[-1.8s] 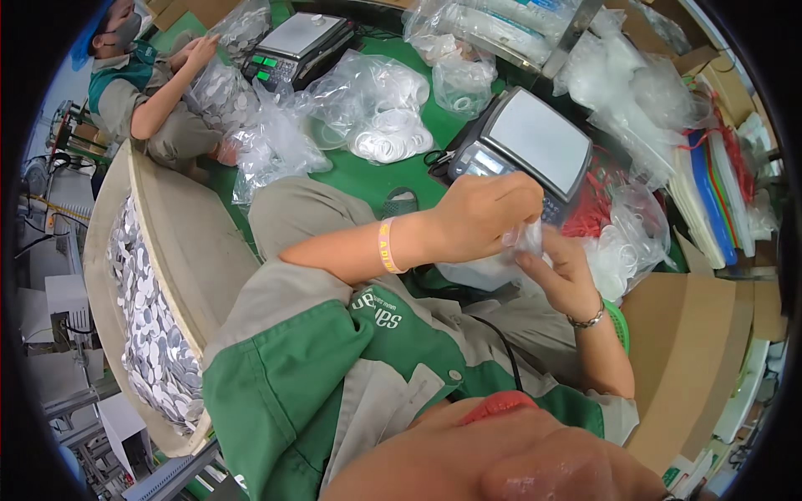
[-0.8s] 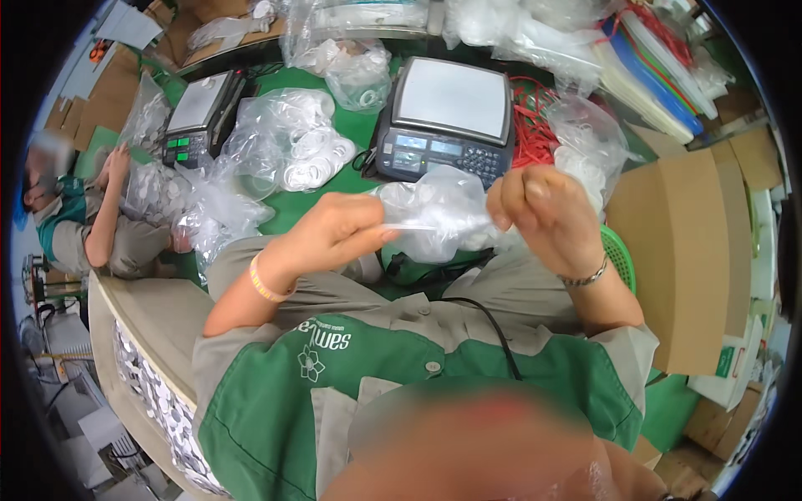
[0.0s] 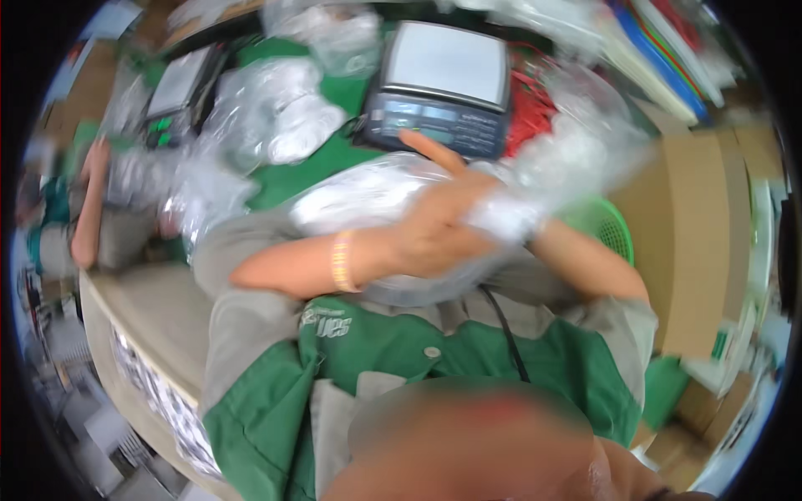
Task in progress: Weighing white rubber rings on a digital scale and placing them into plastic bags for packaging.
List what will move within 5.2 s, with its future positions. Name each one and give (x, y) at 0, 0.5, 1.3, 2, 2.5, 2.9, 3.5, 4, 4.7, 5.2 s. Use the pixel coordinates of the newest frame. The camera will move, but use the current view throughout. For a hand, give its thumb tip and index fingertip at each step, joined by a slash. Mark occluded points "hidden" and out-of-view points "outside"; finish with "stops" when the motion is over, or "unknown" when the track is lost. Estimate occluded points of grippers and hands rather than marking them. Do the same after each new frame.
clear plastic bag of white rings: (382, 213) (513, 181) (533, 176) stops
large clear bag of white rings: (296, 129) (296, 129) (273, 113) (444, 176) (469, 171) (521, 210) (506, 197) (477, 179) (473, 213) (473, 136)
left hand: (489, 242)/(512, 210) (511, 151)/(511, 110) (262, 43)/(268, 36) (313, 157)/(315, 109) (345, 133)/(341, 120) (489, 106)/(481, 95) (493, 117)/(482, 108) (482, 145)/(480, 115) (494, 152)/(483, 125) (431, 147)/(453, 113)
right hand: (439, 260)/(403, 185) (552, 135)/(550, 120) (513, 105)/(505, 78) (500, 83)/(495, 79) (596, 127)/(576, 127) (667, 151)/(658, 148) (555, 116)/(540, 128) (499, 167)/(506, 126) (510, 176)/(506, 174) (509, 211)/(496, 201)

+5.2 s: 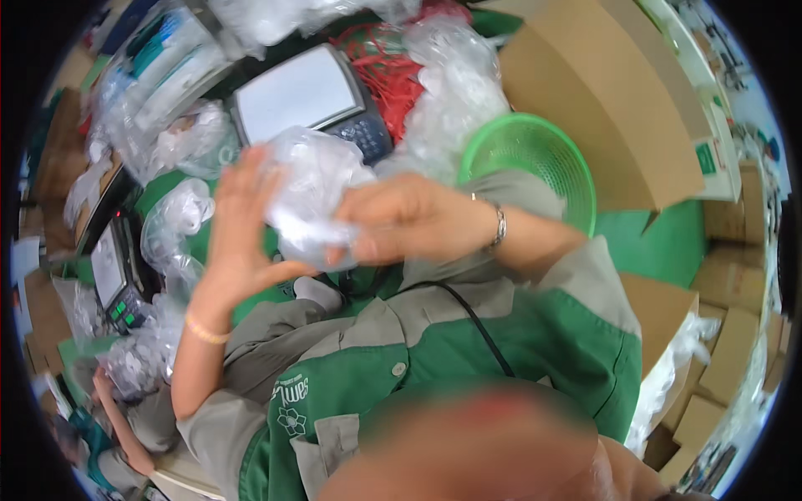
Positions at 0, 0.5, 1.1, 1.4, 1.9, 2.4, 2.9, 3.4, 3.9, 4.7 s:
large clear bag of white rings: (316, 188) (311, 252) (391, 123) (442, 98) (459, 103) stops
clear bag with fewer white rings: (179, 215) (179, 215) (179, 215) (179, 215) (186, 218) (194, 201) (148, 221) (292, 312) (285, 272) (300, 199)
left hand: (292, 224)/(285, 184) (389, 285)/(392, 226) (349, 157)/(340, 106) (208, 175)/(188, 172) (195, 256)/(193, 263) (205, 245)/(203, 246) (97, 212)/(100, 198) (233, 317)/(226, 310) (238, 376)/(217, 363) (193, 286)/(186, 262)
right hand: (367, 253)/(357, 246) (370, 273)/(323, 223) (404, 91)/(398, 77) (484, 97)/(470, 77) (490, 120)/(470, 105) (483, 99)/(470, 82) (425, 109)/(409, 90) (268, 284)/(245, 276) (378, 216)/(375, 200) (423, 51)/(415, 14)

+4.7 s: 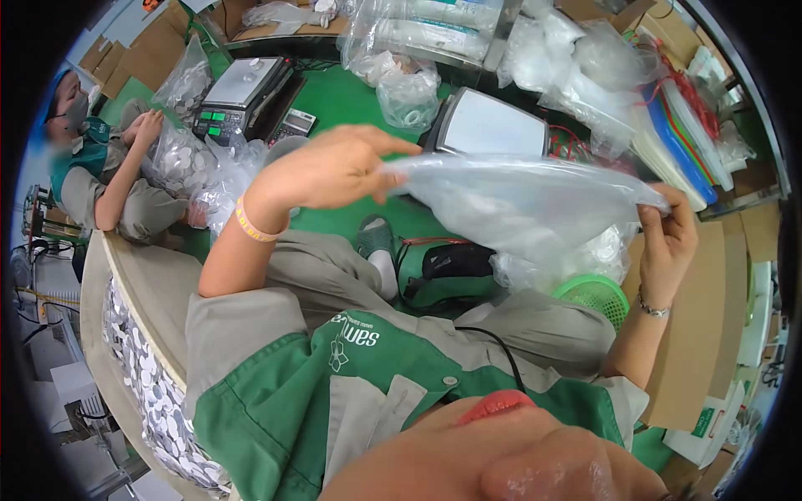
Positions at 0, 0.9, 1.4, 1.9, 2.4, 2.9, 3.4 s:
clear bag with fewer white rings: (520, 207) (571, 278) (548, 252) (549, 265) (605, 258) (543, 248) (498, 369)
left hand: (387, 168)/(396, 149) (547, 260)/(548, 264) (524, 230)/(534, 207) (511, 199)/(513, 195) (540, 268)/(532, 245) (527, 211)/(539, 212) (513, 356)/(514, 342)
right hand: (653, 207)/(664, 189) (556, 215)/(548, 222) (521, 243)/(532, 216) (539, 206)/(519, 223) (608, 192)/(601, 199) (518, 268)/(532, 187) (450, 317)/(443, 297)

